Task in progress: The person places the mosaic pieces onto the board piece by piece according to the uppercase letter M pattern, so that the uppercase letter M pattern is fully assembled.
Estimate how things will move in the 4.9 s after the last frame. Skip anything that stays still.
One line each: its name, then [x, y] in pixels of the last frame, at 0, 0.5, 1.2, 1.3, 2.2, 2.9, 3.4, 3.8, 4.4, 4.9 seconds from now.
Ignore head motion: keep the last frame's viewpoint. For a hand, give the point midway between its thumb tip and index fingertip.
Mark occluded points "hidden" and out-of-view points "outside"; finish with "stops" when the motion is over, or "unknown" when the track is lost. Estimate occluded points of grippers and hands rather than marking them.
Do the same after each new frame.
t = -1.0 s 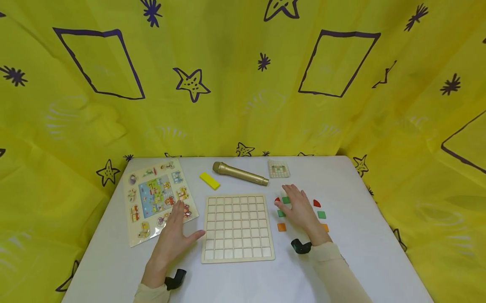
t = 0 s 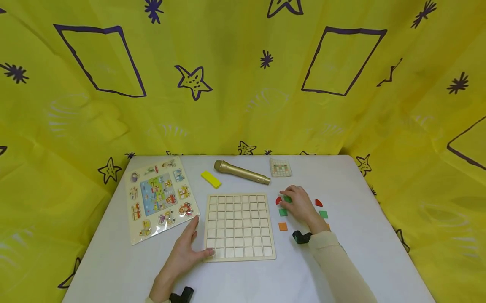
red quarter-circle mosaic tile: [278, 200] [278, 200] [278, 200] [278, 200] [277, 199] [272, 197] [265, 196] [256, 197] [236, 202] [225, 209]
left hand: [209, 235] [212, 243] stops
right hand: [283, 198] [282, 200] [282, 200] [282, 200] [282, 199] [277, 197] [270, 196] [260, 197] [240, 202] [229, 209]

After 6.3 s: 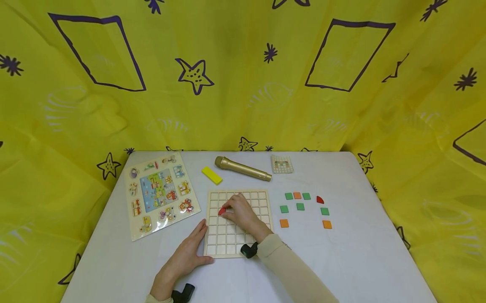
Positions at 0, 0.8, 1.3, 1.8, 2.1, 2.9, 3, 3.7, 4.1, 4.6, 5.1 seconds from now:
right hand: [225, 211] [225, 211] [225, 210] [233, 203] [244, 197] [283, 187] [287, 188] [295, 196] stops

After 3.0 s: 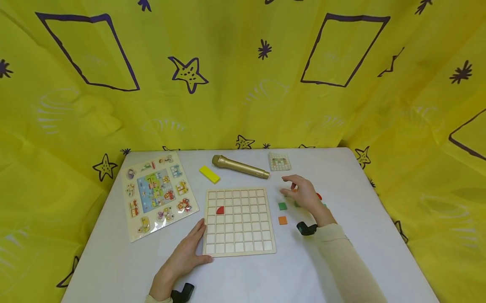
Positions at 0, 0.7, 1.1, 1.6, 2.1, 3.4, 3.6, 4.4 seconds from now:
green square mosaic tile: [286, 193] [286, 193] [286, 193] [286, 193] [287, 192] [281, 189] [278, 189] [261, 195]
right hand: [285, 185] [293, 193] [291, 194] [291, 194] [290, 194] [283, 190] [281, 191] [264, 196]

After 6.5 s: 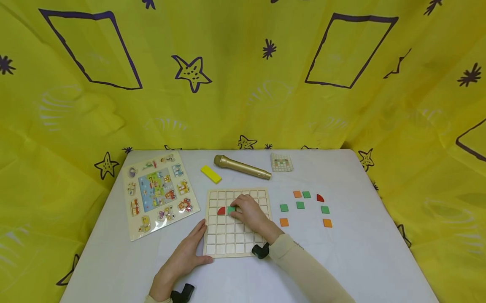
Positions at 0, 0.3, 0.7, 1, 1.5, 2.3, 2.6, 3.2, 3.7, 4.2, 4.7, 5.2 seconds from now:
right hand: [233, 212] [232, 212] [232, 212] [232, 211] [232, 211] [238, 205] [249, 201] [274, 191] [295, 187] [301, 192] stops

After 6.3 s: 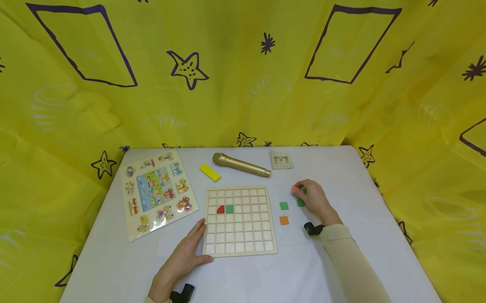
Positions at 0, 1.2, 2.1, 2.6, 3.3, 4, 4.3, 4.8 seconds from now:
orange square mosaic tile: [295, 189] [276, 184] [251, 194] [241, 203] [239, 207] stops
right hand: [298, 189] [278, 186] [252, 195] [242, 203] [239, 208] stops

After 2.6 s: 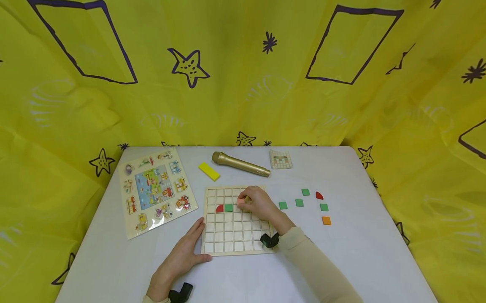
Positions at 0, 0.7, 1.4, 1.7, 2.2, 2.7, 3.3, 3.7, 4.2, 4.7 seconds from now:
right hand: [241, 202] [238, 208] [238, 209] [238, 209] [238, 209] [243, 202] [261, 192] [286, 185] [305, 184] [311, 190]

